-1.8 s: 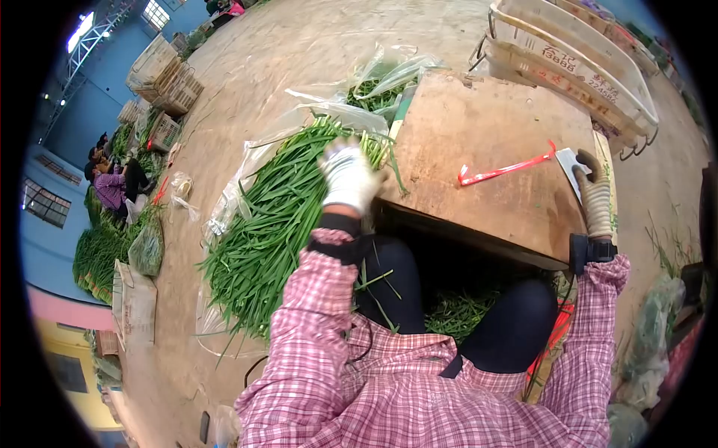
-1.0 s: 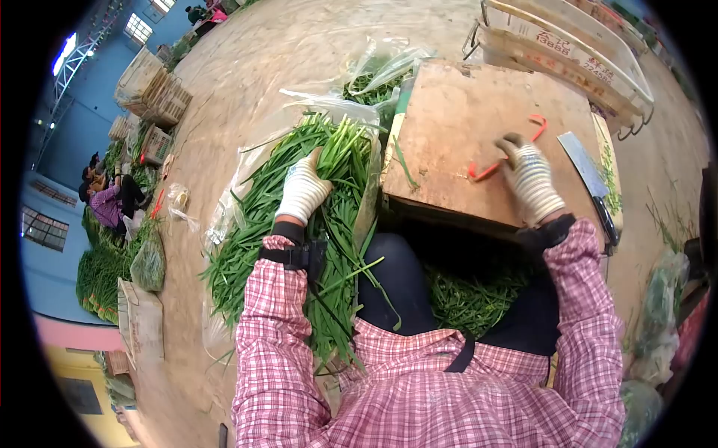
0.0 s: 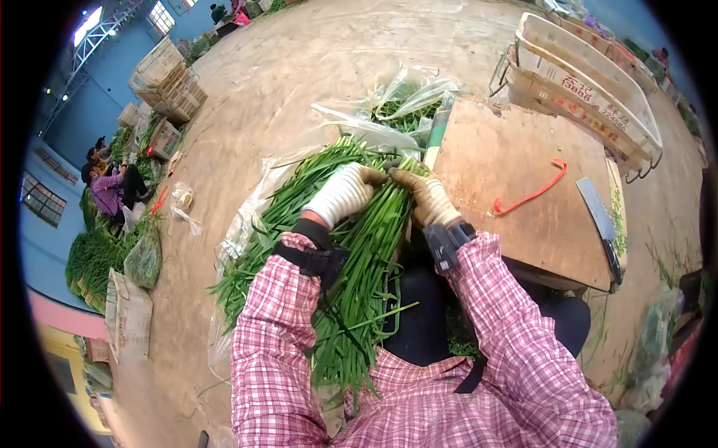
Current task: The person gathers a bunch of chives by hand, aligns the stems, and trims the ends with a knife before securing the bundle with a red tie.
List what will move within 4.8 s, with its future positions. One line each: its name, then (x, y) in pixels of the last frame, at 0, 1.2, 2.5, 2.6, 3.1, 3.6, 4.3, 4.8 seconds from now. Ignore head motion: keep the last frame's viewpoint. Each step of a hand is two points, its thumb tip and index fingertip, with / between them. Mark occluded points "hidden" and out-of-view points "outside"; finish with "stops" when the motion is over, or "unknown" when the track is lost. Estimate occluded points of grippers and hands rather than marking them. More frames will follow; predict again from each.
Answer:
bunch of green chives: (365, 252) (505, 274) (481, 294) (488, 296) (480, 296) (480, 307) (477, 300) (473, 310)
left hand: (364, 184)/(383, 175) (508, 211)/(520, 196) (438, 308)/(493, 271) (443, 304)/(504, 276) (454, 291)/(499, 289) (462, 298)/(498, 301) (442, 304)/(491, 273) (455, 334)/(478, 292)
right hand: (395, 170)/(393, 157) (623, 209)/(601, 183) (550, 312)/(557, 304) (552, 313)/(557, 304) (552, 302)/(559, 294) (560, 286)/(552, 281) (517, 313)/(534, 301) (527, 312)/(522, 302)

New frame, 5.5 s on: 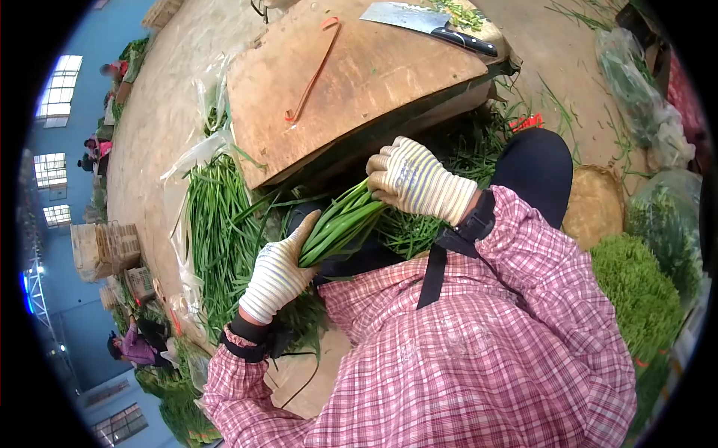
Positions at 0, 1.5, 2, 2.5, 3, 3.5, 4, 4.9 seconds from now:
bunch of green chives: (325, 235) (336, 227) (323, 218) (327, 214) (340, 214) (347, 214) (348, 209) (328, 198)
left hand: (313, 265)/(312, 211) (336, 267)/(340, 244) (327, 260)/(330, 234) (336, 255)/(336, 230) (348, 259)/(346, 224) (350, 262)/(350, 223) (353, 259)/(350, 217) (337, 249)/(334, 213)
right hand: (375, 190)/(375, 181) (432, 130)/(428, 127) (430, 133)/(427, 131) (420, 130)/(420, 126) (398, 138)/(394, 122) (422, 123)/(418, 108) (398, 168)/(394, 153) (432, 124)/(423, 134)

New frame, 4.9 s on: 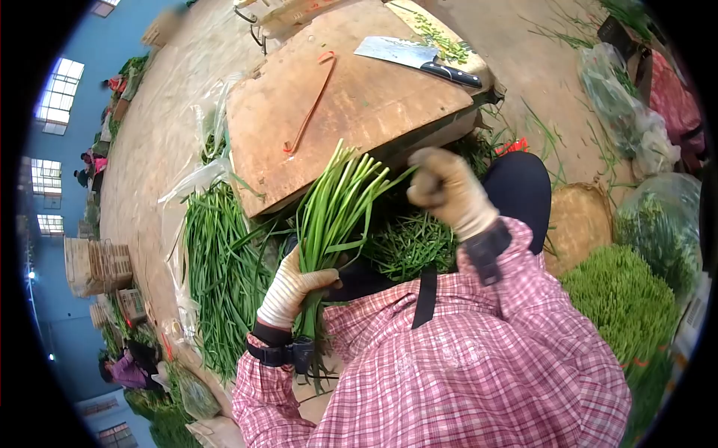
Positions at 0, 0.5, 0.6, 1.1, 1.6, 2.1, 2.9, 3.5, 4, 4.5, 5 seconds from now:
bunch of green chives: (325, 226) (329, 227) (323, 228) (337, 237) (348, 218) (396, 146) (370, 164) (334, 163) (327, 144) (407, 130) (437, 119)
left hand: (334, 274)/(330, 241) (338, 272)/(334, 243) (336, 272)/(330, 245) (341, 277)/(338, 252) (351, 263)/(354, 242) (402, 186)/(413, 163) (376, 212)/(388, 185) (339, 212)/(348, 180) (345, 196)/(353, 161) (387, 165)/(363, 124) (351, 222)/(355, 208)
right hand: (421, 157)/(413, 166) (394, 169)/(386, 165) (427, 147)/(417, 146) (404, 143)/(401, 137) (414, 154)/(388, 138) (559, 71)/(500, 44) (438, 91)/(442, 88) (398, 83)/(399, 71) (441, 81)/(404, 76) (423, 15)/(403, 26) outside

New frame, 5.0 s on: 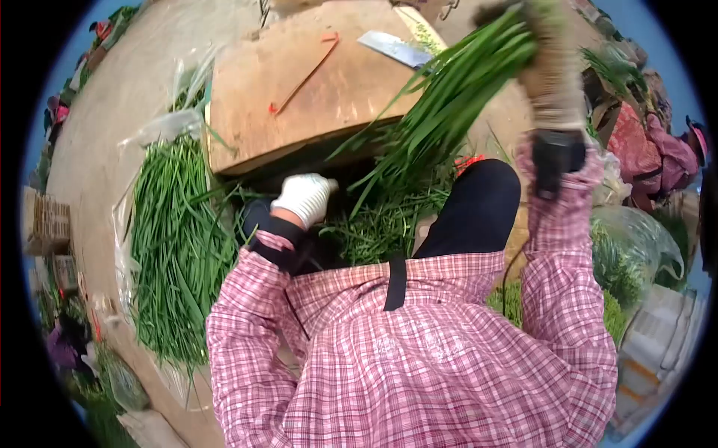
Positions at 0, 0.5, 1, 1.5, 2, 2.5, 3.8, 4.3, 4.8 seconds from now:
bunch of green chives: (449, 101) outside (360, 126) (365, 129) (364, 124) (355, 126) (367, 134) (364, 127) (362, 124)
left hand: (322, 196)/(327, 183) (347, 109)/(478, 156) (353, 136)/(386, 136) (358, 147)/(377, 144) (359, 149)/(378, 147) (321, 147)/(379, 135) (362, 168)/(379, 157) (358, 168)/(369, 161) (366, 165)/(376, 163)
right hand: (507, 9)/outside outside (436, 187)/(416, 175) (378, 176)/(384, 157) (375, 171)/(375, 160) (403, 166)/(413, 138) (401, 177)/(404, 156) (386, 180)/(394, 167) (390, 164)/(395, 163)

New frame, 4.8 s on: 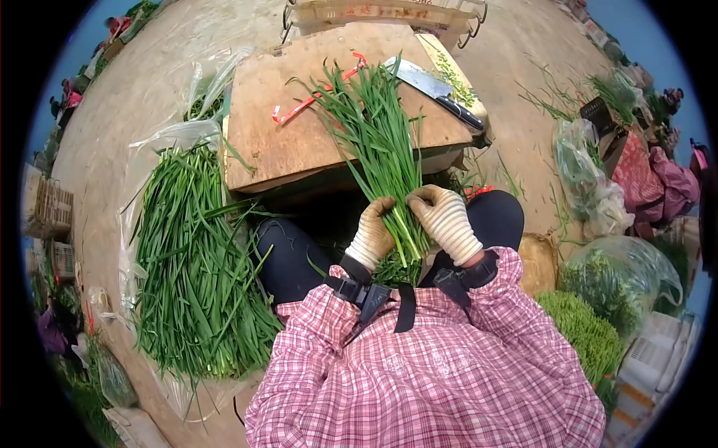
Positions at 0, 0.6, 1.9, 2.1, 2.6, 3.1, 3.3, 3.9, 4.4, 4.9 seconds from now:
bunch of green chives: (385, 155) (385, 153) (385, 155) (380, 152) (389, 154) (387, 156) (389, 161) (390, 158) (406, 164) (414, 9)
left hand: (385, 195)/(395, 193) (406, 191)/(403, 179) (407, 199)/(401, 183) (407, 197)/(399, 183) (406, 200)/(399, 187) (410, 219)/(405, 179) (394, 214)/(407, 191) (402, 199)/(408, 190) (397, 219)/(407, 213) (373, 175)/(373, 152)
right hand: (411, 197)/(414, 196) (419, 189)/(422, 184) (420, 225)/(411, 224) (390, 159)/(397, 149) (452, 201)/(439, 196) (389, 192)/(401, 185) (397, 189)/(406, 186) (448, 277)/(451, 274) (396, 184)/(390, 190) (380, 185)/(378, 140)

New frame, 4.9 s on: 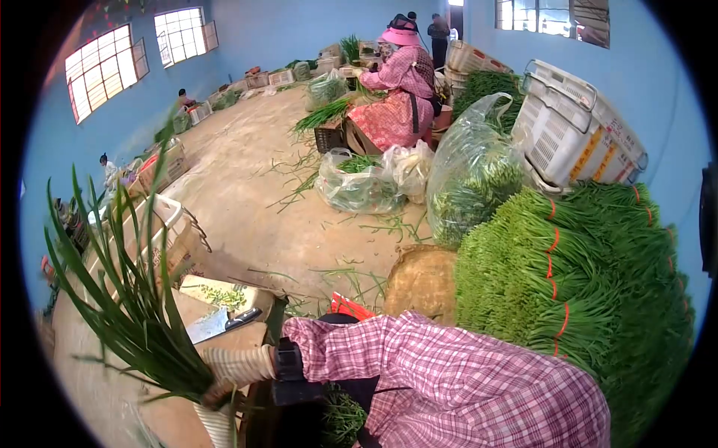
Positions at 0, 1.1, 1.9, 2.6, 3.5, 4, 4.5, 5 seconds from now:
bunch of green chives: (140, 314) (157, 387) (203, 314) (271, 239) (145, 374) (177, 401) (182, 396) (186, 396)
red tie strip: (190, 371) (190, 371) (190, 371) (211, 392) (219, 400) (214, 387) (207, 393) (207, 388)
left hand: (242, 400)/(229, 388) (227, 392)/(202, 377) (222, 331)/(231, 323) (232, 406)/(202, 403) (241, 421)/(209, 411) (230, 424)/(200, 413) (200, 410)/(192, 407) (190, 414)/(184, 407)
right hand: (226, 417)/(205, 398) (231, 411)/(221, 390) (252, 370)/(247, 362) (287, 276)/(287, 277) (176, 397)/(180, 395) (202, 411)/(217, 407) (219, 404)/(217, 402) (207, 380)/(209, 376)

